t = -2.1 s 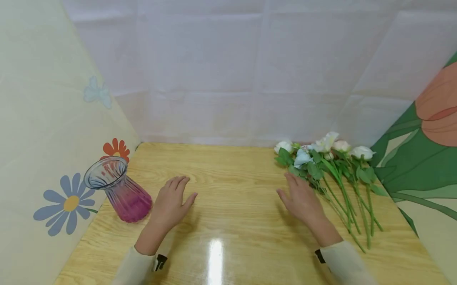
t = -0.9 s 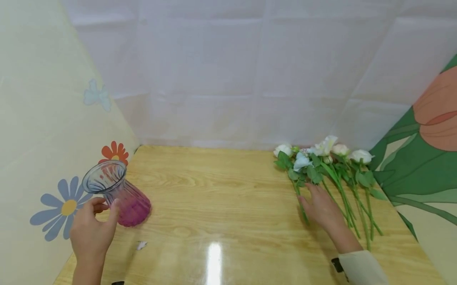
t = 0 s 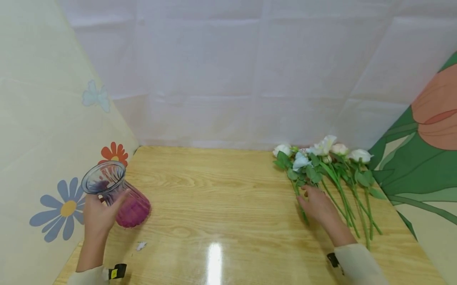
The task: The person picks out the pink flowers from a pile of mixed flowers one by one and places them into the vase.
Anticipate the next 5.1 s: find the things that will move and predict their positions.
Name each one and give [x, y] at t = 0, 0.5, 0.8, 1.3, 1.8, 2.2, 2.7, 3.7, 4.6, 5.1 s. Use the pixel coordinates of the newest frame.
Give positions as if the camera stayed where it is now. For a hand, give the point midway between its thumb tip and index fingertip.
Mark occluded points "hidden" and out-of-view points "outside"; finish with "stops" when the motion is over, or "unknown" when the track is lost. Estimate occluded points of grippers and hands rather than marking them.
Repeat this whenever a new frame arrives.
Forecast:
pink and blue glass vase: [118, 194] [118, 194] [118, 194] [121, 196] [128, 197] [134, 198] [142, 199] [161, 204] [174, 209] [180, 211]
white rose with leafy stem: [291, 177] [291, 177] [291, 177] [291, 176] [292, 176] [290, 175] [283, 174] [268, 176] [263, 176] [261, 178]
left hand: [124, 183] [127, 181] [129, 182] [132, 182] [138, 185] [146, 189] [155, 191] [172, 195] [186, 199] [194, 201]
right hand: [309, 193] [308, 193] [308, 193] [307, 195] [309, 195] [309, 195] [301, 193] [283, 188] [274, 193] [277, 192]

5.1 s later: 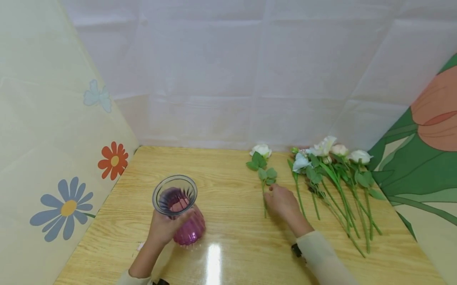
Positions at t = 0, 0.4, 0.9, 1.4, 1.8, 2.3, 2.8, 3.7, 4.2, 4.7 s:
pink and blue glass vase: [181, 211] [184, 213] [188, 215] [193, 216] [196, 218] [198, 219] [201, 221] [211, 223] stops
left hand: [194, 201] [199, 203] [202, 205] [206, 206] [210, 207] [211, 208] [216, 210] [226, 213] stops
right hand: [277, 192] [288, 191] [303, 192] [318, 191] [333, 191] [347, 191] [351, 193] [353, 193] [354, 196] [355, 197]

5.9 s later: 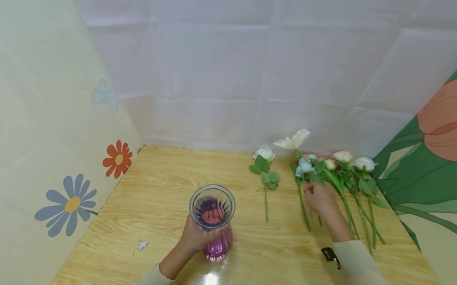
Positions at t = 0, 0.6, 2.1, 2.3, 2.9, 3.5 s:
white lily-like flower with thin stem: [302, 174] [288, 180] [280, 182] stops
right hand: [316, 189] [302, 197] [290, 201] [291, 199] [305, 193] [330, 192]

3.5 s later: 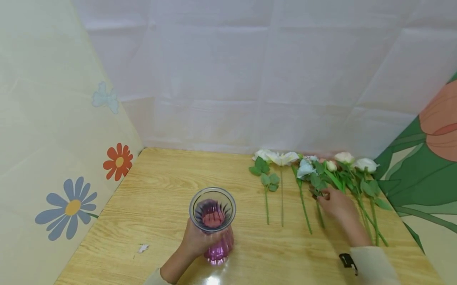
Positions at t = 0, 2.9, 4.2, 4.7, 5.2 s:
cream tulip with green leaves: [342, 188] hidden [293, 180] [274, 182] [261, 183]

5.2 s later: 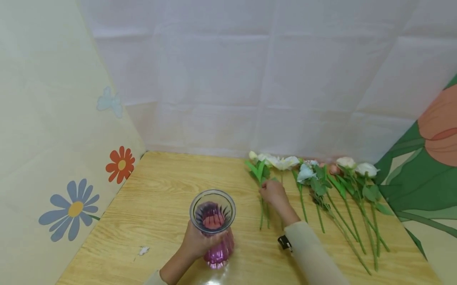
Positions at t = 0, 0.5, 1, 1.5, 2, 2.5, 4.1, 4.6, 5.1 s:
pale blue flower with long leafy stem: [325, 203] [325, 203] [325, 203] [325, 203] [325, 203] [325, 203] [325, 203] [316, 202] [316, 199]
right hand: [273, 193] [270, 190] [277, 189] [288, 190] [304, 193] [321, 196] unknown

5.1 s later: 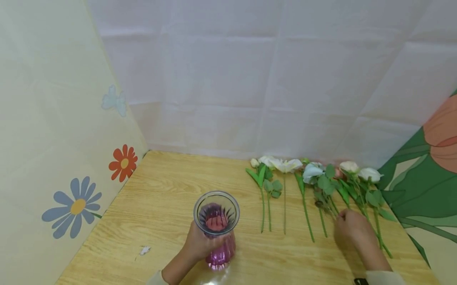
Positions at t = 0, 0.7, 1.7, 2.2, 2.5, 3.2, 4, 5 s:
pale blue flower with long leafy stem: [331, 203] [332, 196] [286, 185] [265, 187] [259, 188] [248, 194] [245, 198] [245, 198]
right hand: [351, 218] [348, 206] [301, 195] [279, 194] [272, 197] [263, 203] [274, 195] [314, 203]

